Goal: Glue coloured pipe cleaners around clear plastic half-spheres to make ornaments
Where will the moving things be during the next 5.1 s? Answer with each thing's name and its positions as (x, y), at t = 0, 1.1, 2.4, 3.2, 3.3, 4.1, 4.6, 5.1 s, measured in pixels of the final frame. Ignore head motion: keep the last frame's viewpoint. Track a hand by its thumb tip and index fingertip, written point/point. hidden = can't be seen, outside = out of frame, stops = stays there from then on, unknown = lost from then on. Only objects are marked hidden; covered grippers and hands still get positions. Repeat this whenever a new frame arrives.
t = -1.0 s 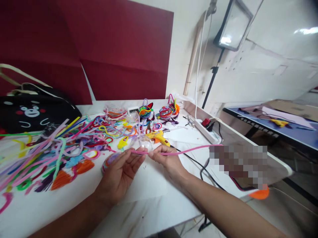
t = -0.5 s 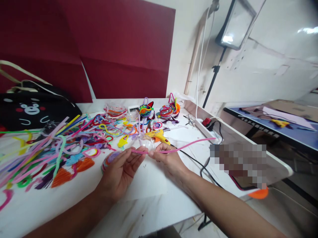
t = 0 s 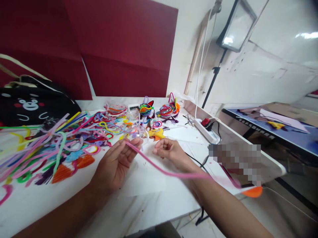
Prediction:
clear plastic half-sphere: (136, 138) (133, 137) (139, 143) (143, 143) (142, 143) (141, 144) (141, 142) (135, 139)
long pink pipe cleaner: (169, 174) (162, 171) (161, 176) (159, 191) (158, 193) (158, 185) (158, 185) (157, 178)
yellow hot glue gun: (158, 134) (161, 124) (167, 122) (162, 126) (161, 127) (160, 128) (161, 128) (157, 133)
left hand: (125, 144)/(128, 140) (129, 142)/(128, 142) (128, 145)/(131, 141) (133, 147)/(137, 144) (134, 147)/(138, 146) (136, 145)/(134, 148) (137, 144)/(136, 148) (137, 147)/(135, 148)
right hand: (151, 150)/(157, 148) (164, 131)/(167, 132) (158, 134)/(163, 131) (152, 140)/(155, 140) (151, 141)/(154, 139) (150, 141)/(152, 138) (150, 141)/(153, 139) (148, 143)/(151, 141)

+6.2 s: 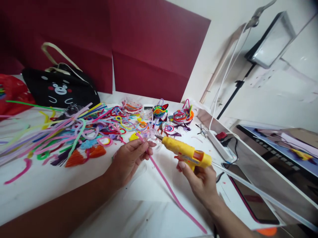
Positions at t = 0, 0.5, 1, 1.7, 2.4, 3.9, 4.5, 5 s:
long pink pipe cleaner: (169, 188) (169, 187) (169, 187) (168, 185) (168, 184) (167, 183) stops
yellow hot glue gun: (187, 153) (181, 168) (181, 169) (181, 169) (181, 170) stops
left hand: (152, 143)/(152, 146) (154, 146)/(152, 148) (153, 146)/(153, 148) (153, 147)/(154, 149) (153, 148)/(153, 150) (152, 149)/(154, 153) (151, 149)/(155, 149) (151, 149)/(155, 149)
right hand: (180, 164)/(179, 160) (178, 176)/(177, 163) (180, 178)/(179, 164) (180, 177)/(178, 166) stops

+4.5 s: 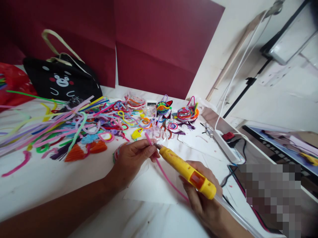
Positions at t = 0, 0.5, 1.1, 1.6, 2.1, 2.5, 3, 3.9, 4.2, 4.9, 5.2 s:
clear plastic half-sphere: (158, 139) (157, 139) (157, 138) (156, 138) (155, 137) (154, 136) (153, 136) (150, 133) (151, 135) (158, 136) (162, 140)
long pink pipe cleaner: (171, 184) (171, 184) (171, 184) (171, 184) (171, 182) (172, 182) (171, 179) (173, 178) (173, 177) (181, 182) (184, 188)
yellow hot glue gun: (188, 174) (189, 174) (189, 174) (189, 174) (189, 173) (189, 173) (188, 172) (190, 161) (191, 155) (191, 148) (184, 152)
left hand: (155, 147)/(160, 147) (156, 147)/(160, 147) (155, 146)/(159, 146) (155, 146)/(159, 146) (154, 145)/(158, 145) (154, 143)/(157, 146) (154, 142)/(156, 147) (155, 139)/(153, 142) (156, 140)/(153, 143) (161, 145)/(155, 141) (164, 149)/(158, 144)
right hand: (186, 179)/(185, 167) (186, 180)/(185, 168) (186, 180)/(185, 168) (186, 180)/(184, 168) (186, 180)/(184, 168) (187, 180)/(185, 169) (186, 180)/(184, 169) (188, 172)/(186, 163) (190, 166)/(185, 162) (187, 150)/(185, 150) (181, 150)/(179, 153)

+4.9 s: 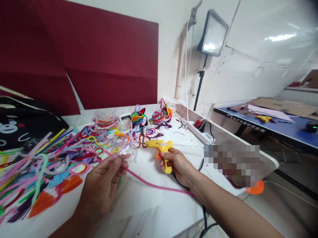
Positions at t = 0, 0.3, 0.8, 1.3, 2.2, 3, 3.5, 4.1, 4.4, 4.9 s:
clear plastic half-sphere: (123, 152) (127, 155) (126, 158) (122, 158) (134, 159) (139, 154) (138, 157) (136, 161) stops
long pink pipe cleaner: (153, 186) (156, 190) (153, 196) (144, 195) (144, 208) (141, 233) (139, 230) (139, 229) stops
yellow hot glue gun: (163, 149) (161, 154) (152, 157) stops
left hand: (124, 160)/(123, 157) (127, 163)/(127, 159) (128, 166)/(131, 163) (123, 164)/(128, 166) (122, 172)/(131, 169) (125, 179)/(134, 186) (125, 176)/(128, 180) (123, 172)/(125, 171) (123, 172)/(125, 171) (121, 172)/(122, 171)
right hand: (159, 153)/(159, 153) (157, 154)/(157, 157) (150, 165)/(153, 169) (132, 171)/(140, 169) (145, 163)/(150, 156) (149, 162)/(157, 156) (148, 167)/(154, 155) (146, 170)/(152, 157) (146, 171)/(153, 156) (144, 171)/(153, 157)

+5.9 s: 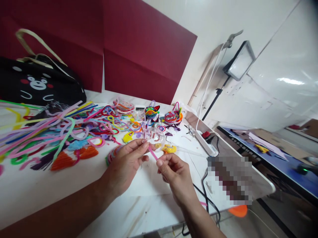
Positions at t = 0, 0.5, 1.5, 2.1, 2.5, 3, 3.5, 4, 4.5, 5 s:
long pink pipe cleaner: (168, 178) (170, 172) (174, 166) (174, 161) (175, 158) (175, 156) (175, 156) (176, 156) (175, 157) (177, 162)
left hand: (152, 144)/(149, 145) (152, 143)/(150, 146) (147, 144)/(148, 144) (146, 144)/(147, 145) (145, 144)/(147, 143) (143, 145)/(145, 143) stops
right hand: (157, 160)/(158, 164) (157, 156)/(160, 161) (159, 154)/(163, 159) (159, 154)/(163, 158) (159, 153)/(164, 157) (160, 152)/(164, 156) (162, 152)/(165, 156) (165, 152)/(166, 157) (163, 155)/(167, 148) (166, 156)/(164, 139)

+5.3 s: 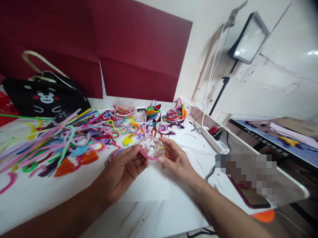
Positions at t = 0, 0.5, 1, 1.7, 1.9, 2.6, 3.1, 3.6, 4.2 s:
clear plastic half-sphere: (151, 148) (150, 149) (148, 147) (151, 153) (150, 153) (151, 152) (157, 157) (162, 166) (163, 168)
long pink pipe cleaner: (172, 167) (171, 170) (170, 175) (167, 183) (163, 180) (163, 181) (168, 199) (167, 211) (163, 205)
green, orange and purple tasselled ornament: (153, 112) (153, 112) (153, 112) (153, 112) (151, 111) (154, 102) (158, 109) (157, 115) (157, 106)
left hand: (139, 148)/(140, 147) (140, 148)/(144, 148) (151, 157)/(153, 153) (151, 158)/(151, 159) (151, 157)/(151, 159) (151, 157)/(151, 160) (156, 162)/(156, 165) (162, 174)/(160, 175) (160, 176)/(159, 176)
right hand: (157, 160)/(159, 141) (156, 161)/(159, 141) (151, 161)/(156, 143) (155, 118)/(155, 110) (153, 118)/(148, 106) (151, 107)/(155, 93) (159, 117)/(161, 97) (155, 126)/(157, 100) (155, 116)/(156, 94)

